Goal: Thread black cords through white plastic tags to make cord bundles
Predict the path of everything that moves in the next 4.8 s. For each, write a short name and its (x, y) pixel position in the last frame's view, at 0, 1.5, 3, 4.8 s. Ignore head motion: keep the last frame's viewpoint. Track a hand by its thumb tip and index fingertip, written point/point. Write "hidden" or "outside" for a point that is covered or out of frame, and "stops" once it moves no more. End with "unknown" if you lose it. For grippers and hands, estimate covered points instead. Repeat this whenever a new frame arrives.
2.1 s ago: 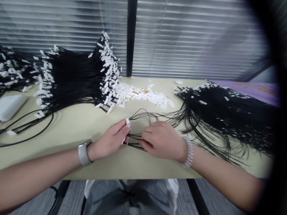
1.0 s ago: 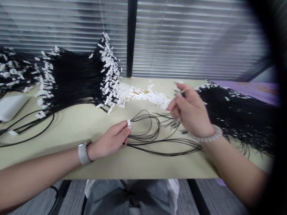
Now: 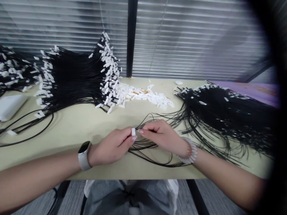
black cord bundle with white plastic tags: (143, 142) (144, 143) (136, 125) (138, 130)
left hand: (135, 136)/(131, 144) (136, 138)/(131, 145) (127, 124)/(127, 129) (129, 123)/(125, 130)
right hand: (141, 130)/(151, 139) (141, 130)/(149, 138) (138, 143)/(134, 143) (152, 133)/(158, 136)

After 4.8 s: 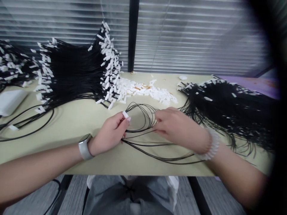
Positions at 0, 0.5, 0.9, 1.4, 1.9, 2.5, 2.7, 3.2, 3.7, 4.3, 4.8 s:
black cord bundle with white plastic tags: (140, 127) (143, 128) (144, 131) (139, 136) (138, 138) (138, 139) (138, 139) (138, 141) (138, 142) (136, 122) (138, 124)
left hand: (130, 119)/(127, 127) (131, 121)/(127, 130) (129, 120)/(126, 130) (129, 120)/(126, 131) (131, 121)/(126, 131) (130, 121)/(127, 132) (130, 122)/(127, 132) (131, 123)/(127, 134) (133, 123)/(130, 133) (120, 110)/(122, 119) (128, 115)/(127, 126)

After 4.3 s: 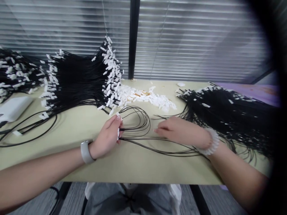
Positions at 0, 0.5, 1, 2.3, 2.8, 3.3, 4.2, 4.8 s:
black cord bundle with white plastic tags: (135, 128) (138, 130) (138, 132) (140, 132) (140, 134) (140, 133) (144, 137) (141, 141)
left hand: (121, 117)/(122, 125) (128, 121)/(128, 132) (128, 122)/(128, 132) (129, 124)/(129, 134) (130, 124)/(130, 135) (130, 124)/(130, 134) (130, 125)/(128, 135) (132, 128)/(129, 138)
right hand: (155, 127)/(167, 136) (136, 148)/(139, 152) (140, 144)/(143, 147) (136, 149)/(139, 157) (137, 153)/(138, 158) (136, 147)/(144, 156) (204, 91)/(203, 79) (142, 131)/(146, 138)

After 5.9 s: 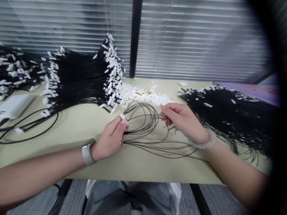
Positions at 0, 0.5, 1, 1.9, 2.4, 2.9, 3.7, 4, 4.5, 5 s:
black cord bundle with white plastic tags: (143, 128) (139, 122) (141, 123) (142, 123) (142, 125) (147, 136) (143, 145) (143, 145) (140, 145) (137, 142)
left hand: (125, 120)/(126, 130) (120, 117)/(122, 124) (122, 118)/(125, 124) (123, 127)/(127, 131) (124, 120)/(126, 129) (132, 122)/(130, 134) (136, 128)/(133, 140) (136, 130)/(133, 141) stops
right hand: (160, 112)/(162, 121) (154, 137)/(158, 143) (179, 122)/(188, 122) (147, 146)/(150, 151) (165, 127)/(162, 125) (174, 118)/(176, 95) (150, 134)/(144, 129) (149, 135)/(143, 133) (148, 144)/(143, 142) (144, 151)/(139, 146)

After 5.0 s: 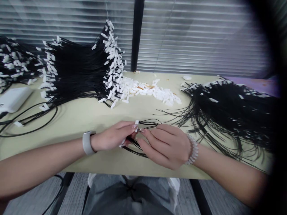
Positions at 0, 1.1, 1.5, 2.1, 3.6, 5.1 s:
black cord bundle with white plastic tags: (139, 137) (142, 123) (144, 124) (145, 127) (147, 142) (139, 117)
left hand: (138, 125)/(136, 136) (129, 114)/(129, 126) (131, 116)/(131, 128) (132, 115)/(132, 126) (140, 133)/(136, 142) (123, 109)/(125, 118)
right hand: (146, 146)/(141, 142) (140, 140)/(144, 143) (139, 142)/(143, 147) (224, 81)/(226, 68) (147, 131)/(151, 140) (158, 142)/(168, 152)

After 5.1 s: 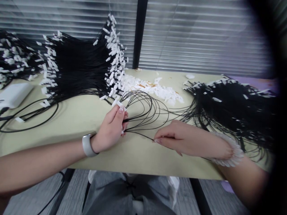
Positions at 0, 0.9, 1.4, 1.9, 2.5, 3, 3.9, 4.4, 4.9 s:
black cord bundle with white plastic tags: (141, 115) (141, 115) (143, 115) (145, 120) (146, 135) (144, 136) (146, 139) (143, 120) (138, 115)
left hand: (125, 107)/(127, 116) (126, 107)/(127, 117) (125, 107)/(126, 117) (128, 110)/(128, 121) (135, 118)/(133, 130) (136, 120)/(135, 132) (138, 125)/(137, 135) (129, 110)/(129, 121) (125, 106)/(126, 116)
right hand: (160, 140)/(170, 151) (171, 141)/(182, 150) (178, 115)/(178, 115) (193, 106)/(206, 76) (155, 127)/(149, 129) (153, 130)/(147, 131) (150, 130)/(147, 132) (161, 119)/(164, 119) (173, 113)/(171, 110)

